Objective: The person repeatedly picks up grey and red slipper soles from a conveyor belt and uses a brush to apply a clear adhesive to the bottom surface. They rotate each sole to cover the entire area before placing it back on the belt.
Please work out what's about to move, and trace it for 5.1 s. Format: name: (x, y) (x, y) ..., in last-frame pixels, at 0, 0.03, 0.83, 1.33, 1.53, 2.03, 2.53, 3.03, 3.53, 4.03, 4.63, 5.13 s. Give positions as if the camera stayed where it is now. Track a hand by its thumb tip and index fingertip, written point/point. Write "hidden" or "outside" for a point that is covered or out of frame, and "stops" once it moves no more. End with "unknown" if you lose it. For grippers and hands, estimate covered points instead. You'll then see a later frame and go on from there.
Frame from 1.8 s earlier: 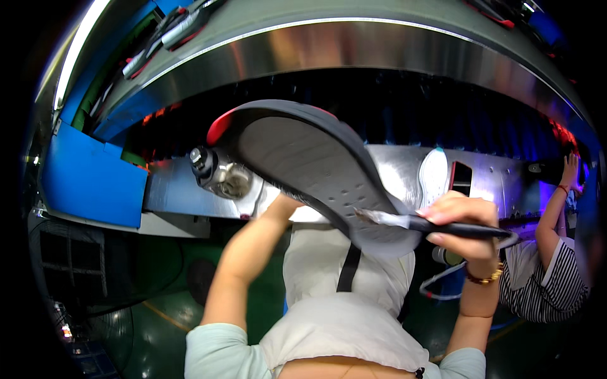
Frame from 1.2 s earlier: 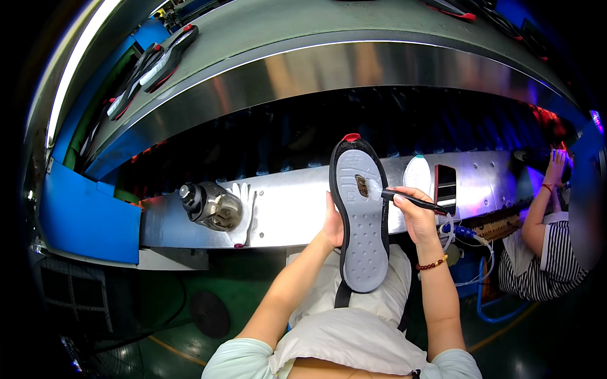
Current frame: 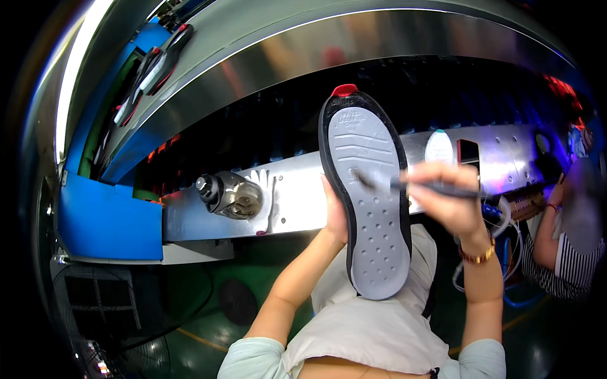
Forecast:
grey and black slipper sole with red tip: (368, 194) (372, 195) (330, 162) (310, 160) (304, 156) (365, 128) (394, 198) (385, 214) (377, 213) (367, 208) (373, 194) (354, 206)
black-handled glue brush with tube: (417, 186) (422, 166) (409, 222) (427, 218) (430, 246) (405, 246) (429, 237) (442, 236) (450, 214) (471, 205) (421, 199) (454, 189)
left hand: (322, 175)/(379, 166) (325, 174)/(384, 166) (276, 167)/(337, 126) (246, 167)/(311, 110) (239, 164)/(311, 105) (302, 178)/(341, 158) (374, 183)/(389, 194) (374, 194)/(382, 206) (328, 209)/(341, 211) (306, 211)/(328, 213) (341, 195)/(364, 194) (309, 229)/(344, 225)
right hand: (412, 193)/(409, 180) (411, 178)/(409, 165) (403, 231)/(397, 218) (422, 247)/(416, 229) (421, 255)/(415, 242) (404, 261)/(398, 249) (426, 257)/(417, 250) (436, 247)/(427, 244) (447, 229)/(442, 220) (460, 221)/(451, 209) (412, 192)/(409, 183) (461, 187)/(455, 180)

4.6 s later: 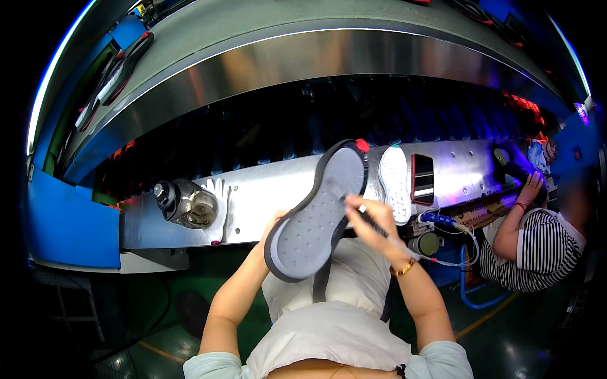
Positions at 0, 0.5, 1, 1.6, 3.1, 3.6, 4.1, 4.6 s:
grey and black slipper sole with red tip: (318, 210) (301, 221) (239, 95) (207, 35) (214, 8) stops
black-handled glue brush with tube: (365, 216) (401, 206) (417, 198) (414, 203) (414, 200) (403, 190) (368, 158) (358, 244)
grey and black slipper sole with red tip: hidden outside outside outside (206, 118) (282, 204) (333, 197) (296, 187)
left hand: (287, 210)/(310, 209) (257, 242)/(290, 239) (143, 185)/(192, 139) (155, 70)/(208, 33) (202, 219)/(213, 168) (233, 200)/(276, 169) (273, 165)/(325, 151) (242, 172)/(279, 149)
right hand: (356, 210)/(353, 201) (408, 203)/(403, 197) (429, 201)/(425, 195) (423, 204)/(420, 199) (423, 200)/(418, 194) (407, 193)/(406, 182) (367, 160)/(363, 149) (344, 239)/(341, 235)

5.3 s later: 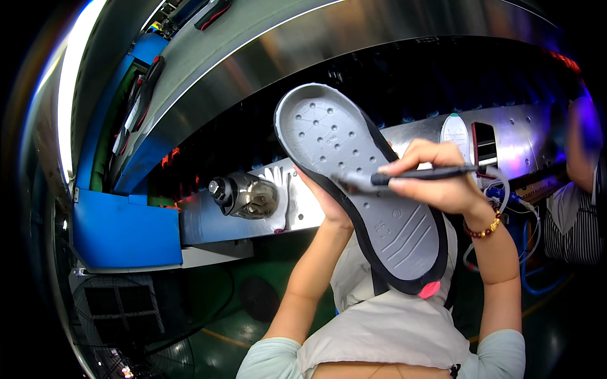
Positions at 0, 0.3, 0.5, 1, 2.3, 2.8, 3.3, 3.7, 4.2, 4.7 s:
black-handled glue brush with tube: (406, 176) (417, 179) (413, 232) (423, 206) (410, 214) (398, 246) (399, 227) (400, 227) (438, 234) (455, 228)
grey and black slipper sole with red tip: (362, 189) (348, 177) (335, 175) (321, 169) (313, 128) (323, 125) (337, 113) (355, 106) (411, 185) (405, 206)
left hand: (292, 168)/(339, 132) (270, 171)/(316, 120) (255, 179)/(304, 119) (240, 177)/(287, 116) (275, 206)/(305, 151) (260, 191)/(296, 149) (274, 185)/(301, 148) (282, 170)/(314, 139) (357, 177)/(388, 181) (343, 195)/(370, 196)
right hand: (397, 191)/(390, 176) (405, 198)/(397, 184) (406, 232)/(398, 222) (417, 220)/(410, 207) (418, 224)/(414, 207) (402, 248)/(395, 236) (404, 240)/(400, 226) (399, 242)/(392, 232) (428, 251)/(420, 244) (445, 241)/(436, 235)

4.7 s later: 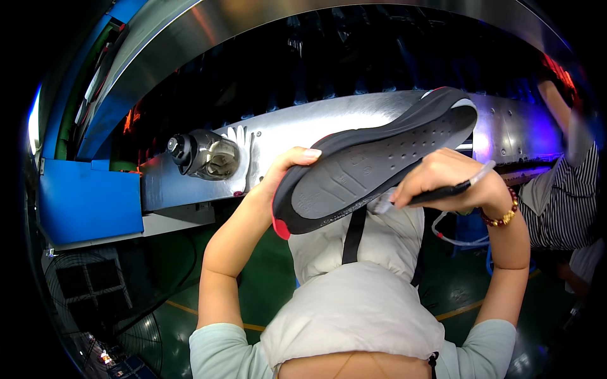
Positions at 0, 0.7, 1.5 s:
black-handled glue brush with tube: (427, 196) (430, 141) (398, 74)
grey and black slipper sole with red tip: (375, 166) (339, 115) (366, 127)
left hand: (309, 150)/(337, 155) (329, 120)/(358, 124) (315, 117)/(365, 109)
right hand: (416, 208)/(406, 201) (431, 157)/(430, 136) (388, 74)/(387, 66)

